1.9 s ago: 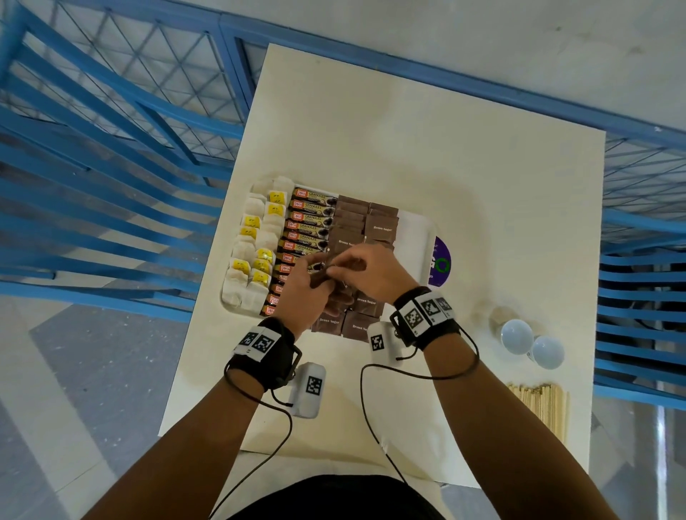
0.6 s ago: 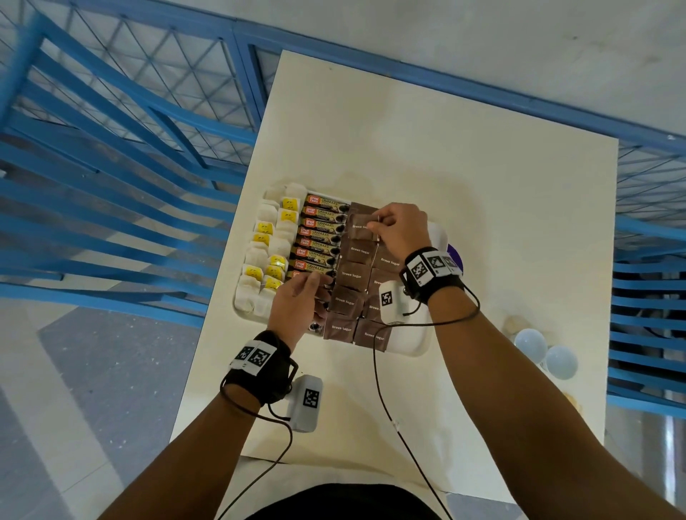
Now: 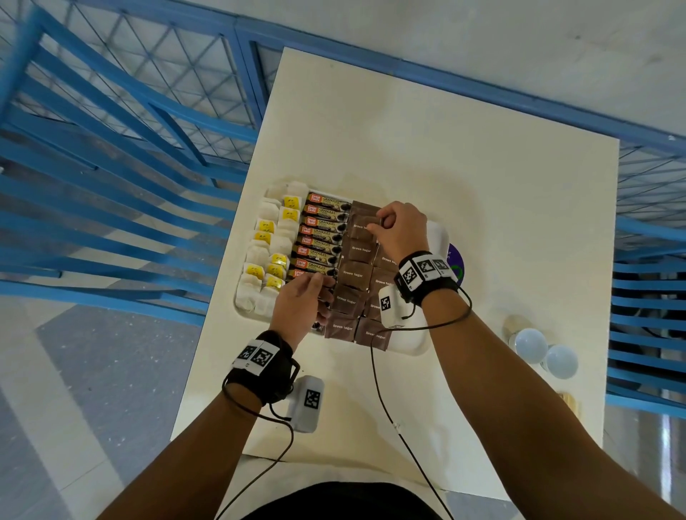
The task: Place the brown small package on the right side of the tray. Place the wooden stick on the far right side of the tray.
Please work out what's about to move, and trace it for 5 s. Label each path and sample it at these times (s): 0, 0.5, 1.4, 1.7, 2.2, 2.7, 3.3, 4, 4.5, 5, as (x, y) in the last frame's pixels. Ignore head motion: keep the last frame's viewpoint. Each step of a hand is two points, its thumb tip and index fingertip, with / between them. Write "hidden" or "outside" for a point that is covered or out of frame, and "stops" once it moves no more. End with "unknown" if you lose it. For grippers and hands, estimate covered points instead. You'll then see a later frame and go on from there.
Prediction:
bundle of wooden sticks: (570, 404) (570, 404) (570, 404) outside (644, 512) (626, 502) (614, 499) (579, 456) (518, 411) (542, 375)
left hand: (317, 276)/(332, 285) (329, 290)/(341, 294) (519, 431)/(515, 435) (533, 444)/(514, 437) (553, 428)/(528, 426) (530, 418)/(514, 417) (514, 422)/(517, 417) (545, 397)/(521, 381) (544, 337)/(491, 353) (495, 329)/(510, 337)
right hand: (369, 225)/(378, 219) (388, 261)/(384, 258) (566, 436)/(579, 426) (544, 436)/(580, 434) (521, 434)/(524, 419) (521, 429)/(526, 417) (518, 423)/(519, 417) (498, 405)/(494, 393) (454, 351)/(460, 340) (504, 329)/(503, 349)

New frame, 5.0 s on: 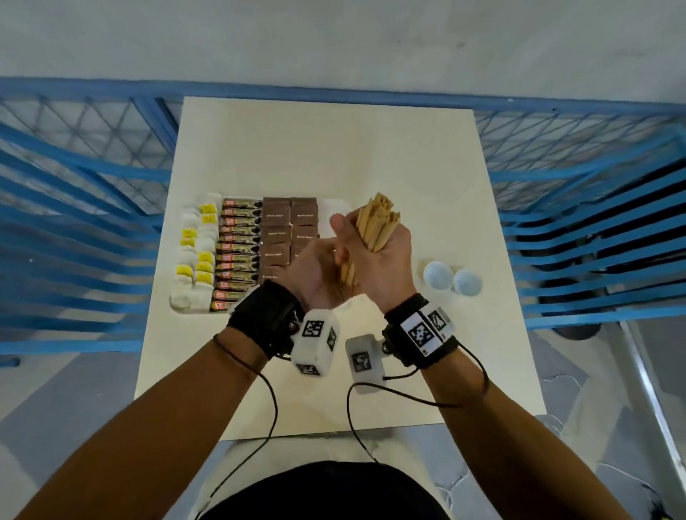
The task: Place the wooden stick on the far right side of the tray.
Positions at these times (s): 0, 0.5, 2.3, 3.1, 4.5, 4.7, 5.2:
bundle of wooden sticks: (367, 238) (356, 263) (339, 247) (334, 234) (336, 240) stops
left hand: (357, 237)/(376, 244) (345, 197)/(366, 203) (332, 239)/(336, 246) (330, 241)/(341, 248) (348, 289)/(341, 252) (345, 286)/(339, 250) (338, 289)/(337, 258)
right hand: (337, 216)/(346, 236) (332, 251)/(341, 270) unknown

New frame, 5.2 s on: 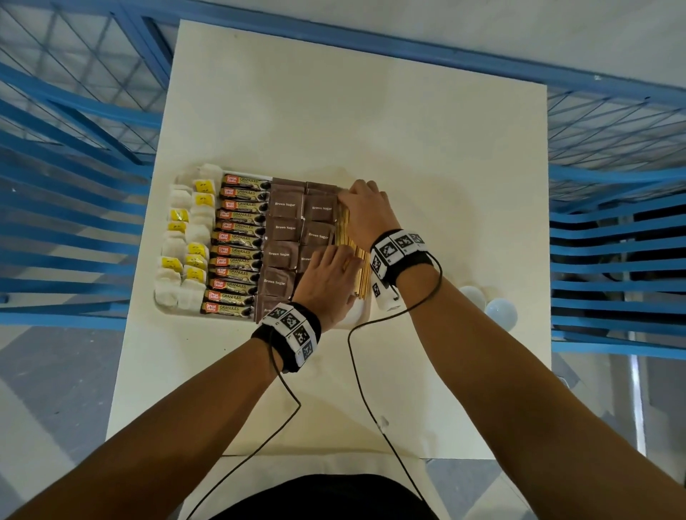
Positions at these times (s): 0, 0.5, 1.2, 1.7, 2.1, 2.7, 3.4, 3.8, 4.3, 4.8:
bundle of wooden sticks: (354, 246) (356, 248) (354, 249) (356, 250) (357, 250) (356, 246) (394, 196) stops
white tray of packets: (267, 248) (267, 248) (267, 248) (267, 248) (267, 248) (267, 248) (274, 249) (275, 247) (282, 222) (312, 191)
left hand: (351, 303)/(354, 267) (351, 299)/(350, 267) (348, 299)/(348, 264) (367, 299)/(357, 263) (368, 300)/(361, 261) (357, 301)/(356, 261) (239, 299)/(241, 286) (207, 337)/(209, 320) (213, 293)/(215, 290) (249, 256)/(253, 256)
right hand: (353, 213)/(340, 197) (364, 218)/(347, 202) (355, 206)/(342, 195) (379, 227)/(360, 213) (391, 230)/(370, 211) (396, 242)/(376, 235) (356, 310)/(359, 283) (334, 340)/(346, 321) (354, 309)/(354, 305) (386, 274)/(384, 270)

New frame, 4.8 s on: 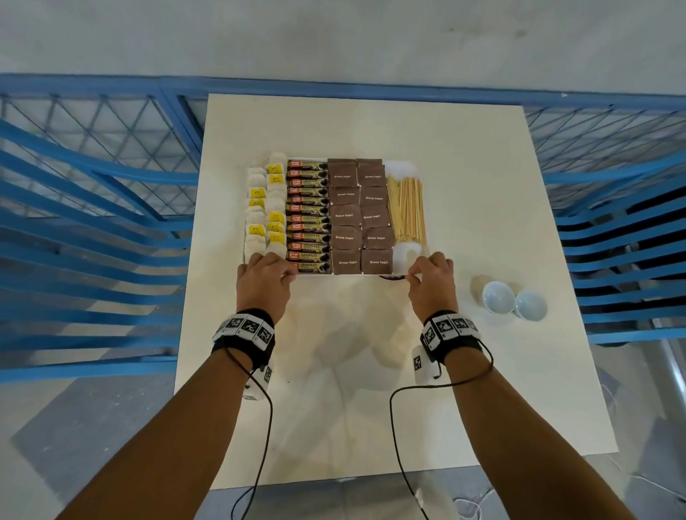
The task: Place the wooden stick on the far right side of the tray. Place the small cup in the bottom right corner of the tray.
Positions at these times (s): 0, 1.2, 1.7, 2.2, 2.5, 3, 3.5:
small white cup: (497, 297) (497, 297) (477, 280) (412, 255) (410, 249) (439, 240) (458, 229)
small white cup: (531, 306) (531, 303) (516, 266) (457, 197) (453, 190) (470, 189) (470, 189)
left hand: (287, 278)/(292, 278) (492, 320)/(486, 275) (497, 294)/(475, 259) (438, 267)/(406, 242) (437, 262)/(406, 234) (453, 264)/(434, 228) (442, 287)/(445, 277)
right hand: (415, 281)/(413, 276) (520, 321)/(531, 280) (510, 285)/(522, 253) (452, 212)/(459, 184) (446, 207)/(455, 175) (447, 258)/(446, 227) (454, 239)/(466, 223)

